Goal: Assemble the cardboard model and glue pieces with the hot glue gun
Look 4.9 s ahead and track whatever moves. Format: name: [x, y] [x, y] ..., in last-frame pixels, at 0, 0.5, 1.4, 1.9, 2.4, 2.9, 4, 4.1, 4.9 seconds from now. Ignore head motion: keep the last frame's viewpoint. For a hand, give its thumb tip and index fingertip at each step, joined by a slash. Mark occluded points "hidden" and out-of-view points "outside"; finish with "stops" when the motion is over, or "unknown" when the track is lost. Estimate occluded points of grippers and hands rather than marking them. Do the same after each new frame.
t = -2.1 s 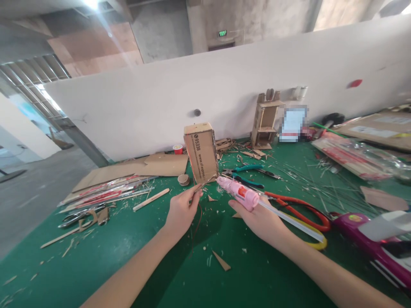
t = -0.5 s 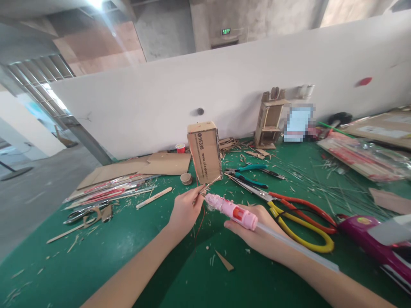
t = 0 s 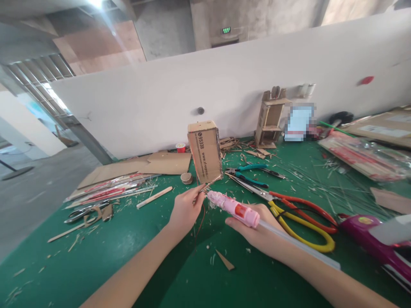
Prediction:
pink hot glue gun: [236, 210] [238, 204] [244, 192] [238, 205] [235, 212] [236, 210] [243, 191] [242, 193] [234, 212]
right hand: [229, 217]/[246, 227] [231, 212]/[247, 224] [235, 198]/[235, 200] [231, 213]/[242, 224] [228, 220]/[240, 226] [229, 219]/[244, 227] [235, 199]/[234, 195] [234, 201]/[235, 202] [226, 219]/[240, 227]

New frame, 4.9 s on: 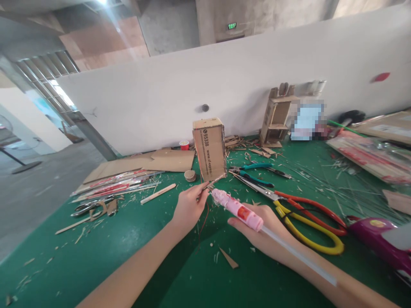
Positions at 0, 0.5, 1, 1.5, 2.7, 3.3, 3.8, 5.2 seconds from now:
pink hot glue gun: [240, 210] [242, 201] [239, 211] [241, 204] hidden [260, 155] [251, 159] [253, 158]
small rectangular cardboard strip: [214, 181] [213, 181] [214, 181] [213, 180] [206, 172] [201, 169] [208, 179] [220, 188]
left hand: [206, 190]/[210, 183] [206, 189]/[210, 182] [206, 190]/[211, 183] [207, 189]/[210, 183] [201, 180]/[204, 184] [199, 175]/[202, 180] [204, 183]/[206, 190] [213, 191]/[214, 200]
right hand: [231, 217]/[246, 226] [235, 208]/[243, 219] [231, 217]/[241, 225] [232, 212]/[238, 218] unknown

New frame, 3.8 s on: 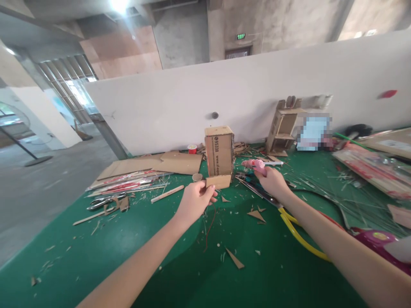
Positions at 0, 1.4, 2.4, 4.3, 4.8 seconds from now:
small rectangular cardboard strip: [218, 182] [229, 192] [232, 191] [235, 190] [233, 195]
printed cardboard box model: [220, 153] [220, 153] [220, 153] [221, 157] [215, 163]
left hand: [215, 186]/[216, 193] [223, 194]/[223, 203] [220, 174]/[203, 152] [215, 169]/[211, 163] [212, 174]/[206, 165]
right hand: [256, 171]/[261, 173] [237, 193]/[236, 195] [238, 192]/[241, 190] [241, 192]/[245, 190] [237, 198]/[244, 194]

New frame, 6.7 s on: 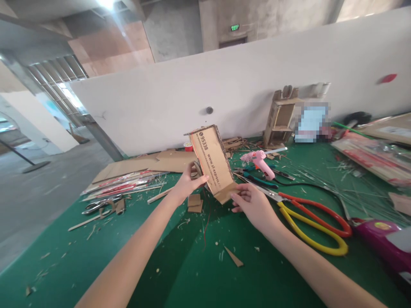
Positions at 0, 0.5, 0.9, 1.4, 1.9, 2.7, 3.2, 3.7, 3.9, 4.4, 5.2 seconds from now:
small rectangular cardboard strip: [227, 193] [227, 195] [226, 191] [226, 188] [226, 191] [221, 187] stops
printed cardboard box model: [210, 159] [211, 159] [210, 159] [210, 162] [219, 173] [219, 179] stops
left hand: [210, 175]/[203, 164] [210, 177]/[203, 164] [208, 173]/[202, 165] [205, 170]/[205, 169] [208, 174]/[214, 177] [205, 175]/[202, 172] [217, 189]/[214, 195] [217, 192]/[211, 198] stops
right hand: [231, 194]/[236, 189] [229, 196]/[236, 190] [230, 192]/[233, 186] [236, 189]/[234, 180] [237, 186]/[235, 185] [234, 182]/[232, 187] stops

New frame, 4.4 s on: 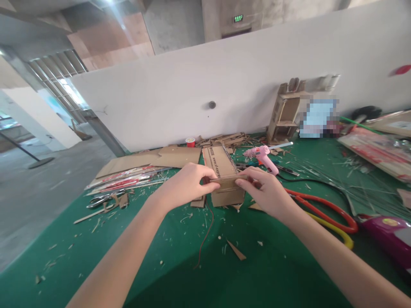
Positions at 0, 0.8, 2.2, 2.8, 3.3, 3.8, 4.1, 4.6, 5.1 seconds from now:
small rectangular cardboard strip: [227, 184] [227, 184] [226, 184] [227, 184] [224, 182] [224, 182] [219, 179] [215, 177] [204, 181]
printed cardboard box model: [223, 175] [223, 174] [223, 175] [223, 175] [221, 175] [222, 175] [219, 172] [216, 171] [213, 173]
left hand: [220, 185]/[215, 191] [220, 187]/[214, 189] [220, 188]/[208, 191] [220, 189]/[207, 191] [218, 204]/[221, 179] [211, 198]/[219, 176] [207, 192]/[214, 168] [207, 192]/[203, 160] [209, 195]/[206, 160]
right hand: [237, 179]/[235, 182] [237, 178]/[235, 183] [237, 180]/[235, 185] [237, 180]/[234, 184] [234, 187]/[233, 174] [243, 198]/[233, 173] [245, 199]/[235, 171] [237, 207]/[234, 195] [231, 205]/[225, 182]

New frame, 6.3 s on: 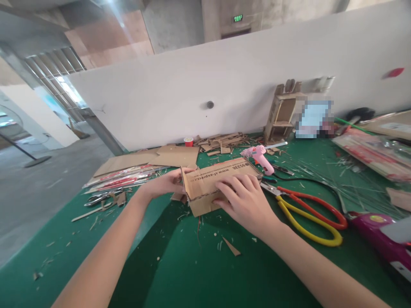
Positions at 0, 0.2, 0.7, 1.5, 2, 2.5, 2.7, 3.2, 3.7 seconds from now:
small rectangular cardboard strip: [185, 183] [185, 180] [181, 183] [183, 186] [181, 188] [182, 189] [185, 190] [189, 192] [187, 180]
teal-handled pliers: [265, 176] [265, 176] hidden hidden [243, 155] [234, 136] [202, 140] [203, 157] [207, 154]
left hand: [189, 192]/[197, 170] [188, 191]/[197, 174] [184, 185]/[189, 179] [183, 186]/[186, 182] [180, 188]/[182, 184] [181, 188]/[183, 184] [185, 190]/[187, 186] [187, 190]/[186, 190] [187, 180]/[190, 178]
right hand: [219, 197]/[219, 189] [218, 197]/[218, 189] [250, 178]/[249, 169] [261, 176]/[261, 176] [255, 156]/[251, 161] [248, 136]/[242, 140] [211, 138]/[211, 144] [202, 153]/[203, 149] [238, 153]/[236, 147]

